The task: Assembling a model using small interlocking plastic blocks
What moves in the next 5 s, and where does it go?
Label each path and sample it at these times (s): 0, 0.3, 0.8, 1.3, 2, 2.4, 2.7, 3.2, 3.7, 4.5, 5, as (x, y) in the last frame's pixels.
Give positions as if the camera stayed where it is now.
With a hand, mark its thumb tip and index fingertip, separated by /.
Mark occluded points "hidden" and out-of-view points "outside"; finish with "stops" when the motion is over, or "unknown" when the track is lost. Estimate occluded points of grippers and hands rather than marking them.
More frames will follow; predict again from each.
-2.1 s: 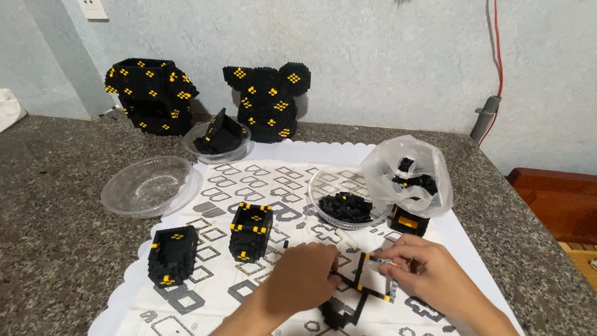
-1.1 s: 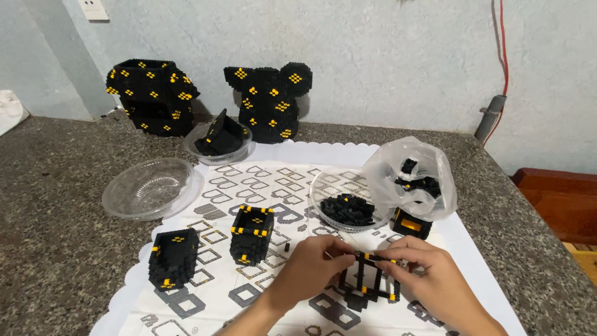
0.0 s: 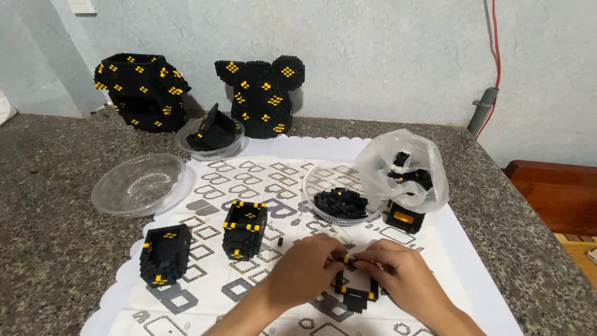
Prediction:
black block frame with stepped end: (356, 287) (355, 287) (356, 285) (356, 285) (355, 284) (354, 283) (355, 285) (353, 285) (355, 284) (330, 277) (254, 282)
left hand: (339, 264)/(344, 259) (336, 260)/(342, 256) (341, 292)/(350, 261) (342, 294)/(349, 257) (336, 267)/(354, 244) (351, 297)/(361, 245) (347, 295)/(362, 249) (367, 303)/(359, 255) (349, 292)/(355, 256) (341, 300)/(339, 269) (337, 243)/(314, 249)
right hand: (361, 264)/(354, 260) (362, 266)/(358, 260) (368, 304)/(359, 260) (368, 302)/(363, 262) (372, 285)/(361, 255) (375, 305)/(363, 249) (375, 308)/(363, 254) (372, 300)/(362, 248) (372, 308)/(360, 248) (357, 301)/(346, 248) (370, 268)/(357, 248)

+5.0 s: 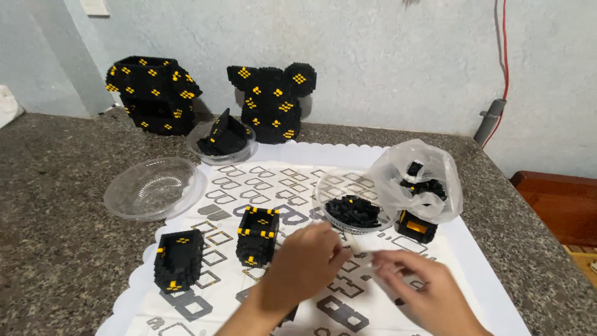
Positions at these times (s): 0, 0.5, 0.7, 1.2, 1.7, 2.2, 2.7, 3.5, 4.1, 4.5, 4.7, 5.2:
translucent plastic bag of blocks: (416, 180) (417, 186) (418, 201) (412, 200) (411, 201) (426, 196) (438, 201) stops
clear bowl of loose black blocks: (354, 203) (354, 203) (354, 203) (354, 203) (354, 203) (349, 205) (364, 213) (356, 212) (359, 213) (359, 212) (365, 215) (369, 216)
tiny yellow block: hidden hidden hidden hidden hidden hidden hidden hidden hidden (374, 205) (399, 225) (427, 249)
left hand: (351, 252)/(328, 257) (362, 270)/(380, 240) (376, 279)/(388, 257) (402, 285)/(378, 281) (405, 312)/(387, 295) (343, 254)/(353, 250) (342, 260)/(349, 258) (350, 266)/(351, 256) (340, 258)/(346, 257) stops
right hand: (385, 278)/(371, 257) (404, 250)/(391, 237) (401, 275)/(396, 260) (426, 197)/(427, 191) (442, 213)/(403, 176) (370, 223)/(360, 222) (390, 212)/(368, 206) (368, 212)/(361, 214) (367, 206)/(360, 203) (372, 210)/(372, 211) (398, 233)/(389, 227) (407, 236)/(425, 262)

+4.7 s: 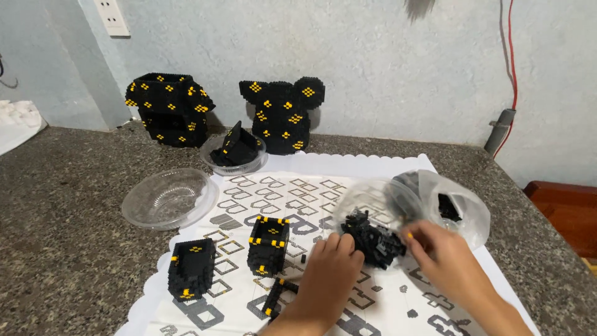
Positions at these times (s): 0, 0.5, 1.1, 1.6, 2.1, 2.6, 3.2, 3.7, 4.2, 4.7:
tiny yellow block: (409, 235) (439, 259) hidden hidden hidden hidden hidden hidden hidden hidden
left hand: (350, 263)/(352, 266) (352, 267)/(356, 266) (390, 279)/(369, 257) (347, 247)/(363, 241) (369, 243)/(366, 244) (381, 248)/(379, 248) (357, 265)/(367, 270) (348, 261)/(371, 258) (338, 255)/(355, 260) (334, 265)/(378, 247)
right hand: (409, 244)/(400, 237) (418, 246)/(437, 273) (414, 256)/(437, 280) (410, 257)/(432, 281) (411, 257)/(433, 280) (416, 247)/(436, 281) (407, 256)/(434, 282) stops

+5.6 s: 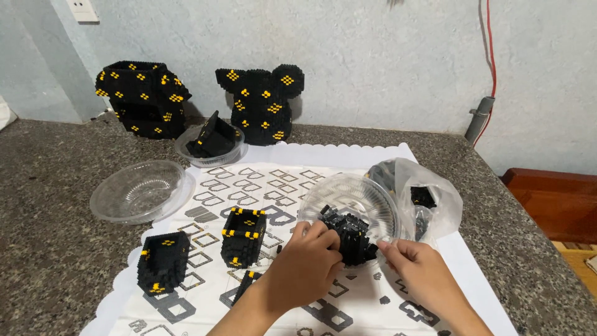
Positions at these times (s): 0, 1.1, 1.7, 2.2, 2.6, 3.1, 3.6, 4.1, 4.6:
tiny yellow block: hidden (397, 245) (373, 262) (365, 273) (364, 270) (364, 270) (363, 270) (363, 271) (359, 274)
left hand: (341, 262)/(331, 265) (350, 265)/(357, 262) (352, 269)/(361, 262) (354, 275)/(371, 263) (357, 276)/(360, 267) (359, 278)/(361, 268) (357, 277)/(357, 271) (357, 277)/(359, 271) (352, 278)/(355, 277)
right hand: (380, 243)/(407, 269) (397, 228)/(385, 245) (377, 268)/(363, 258) (373, 278)/(363, 268) (371, 274)/(361, 262) (371, 274)/(367, 261) (370, 274)/(365, 261) (368, 275)/(365, 263) (362, 278)/(354, 266)

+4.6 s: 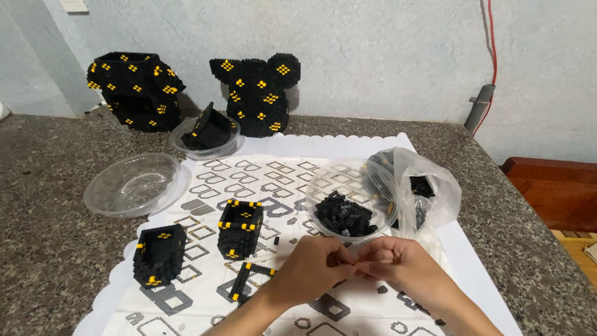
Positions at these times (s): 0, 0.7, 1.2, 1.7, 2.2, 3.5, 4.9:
tiny yellow block: (357, 263) (353, 268) (350, 273) (348, 270) (345, 272) hidden (349, 276)
small white plastic hammer: hidden hidden (314, 257) (343, 255) (342, 259) (346, 264) (351, 258)
left hand: (350, 267)/(353, 267) (344, 273)/(349, 268) (286, 253)/(309, 260) (335, 255)/(339, 255) (333, 252)/(337, 255) (339, 265)/(343, 266) (348, 264)/(347, 262)
right hand: (360, 268)/(352, 256) (363, 274)/(358, 276) (363, 272)/(360, 275) (356, 273)/(357, 271) (359, 271)/(355, 269) (361, 277)/(365, 276) (360, 278)/(365, 275)

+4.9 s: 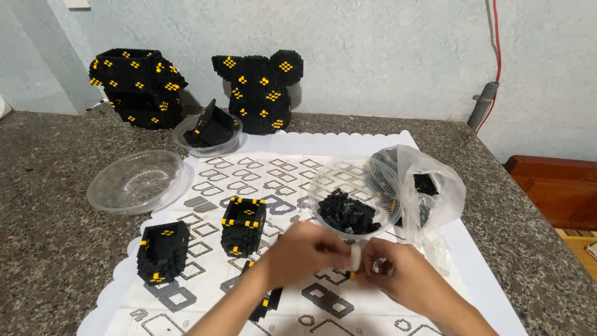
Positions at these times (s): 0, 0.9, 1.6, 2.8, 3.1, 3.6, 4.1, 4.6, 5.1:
small white plastic hammer: (354, 258) (356, 273) (361, 272) (354, 267) (356, 268) (355, 268) (332, 254) (332, 257) hidden
left hand: (352, 263)/(350, 261) (353, 276)/(352, 275) (352, 277)/(356, 274) (349, 272)/(353, 272) (348, 270)/(352, 272) (345, 273)/(346, 273) (320, 253)/(327, 259) (324, 233)/(332, 237) (346, 254)/(353, 252)
right hand: (363, 277)/(368, 274) (368, 276)/(370, 276) (366, 278)/(367, 274) (359, 281)/(368, 279) (356, 282)/(366, 279) (361, 286)/(372, 279) (352, 281)/(360, 279) (368, 253)/(351, 255) (374, 239)/(372, 263)

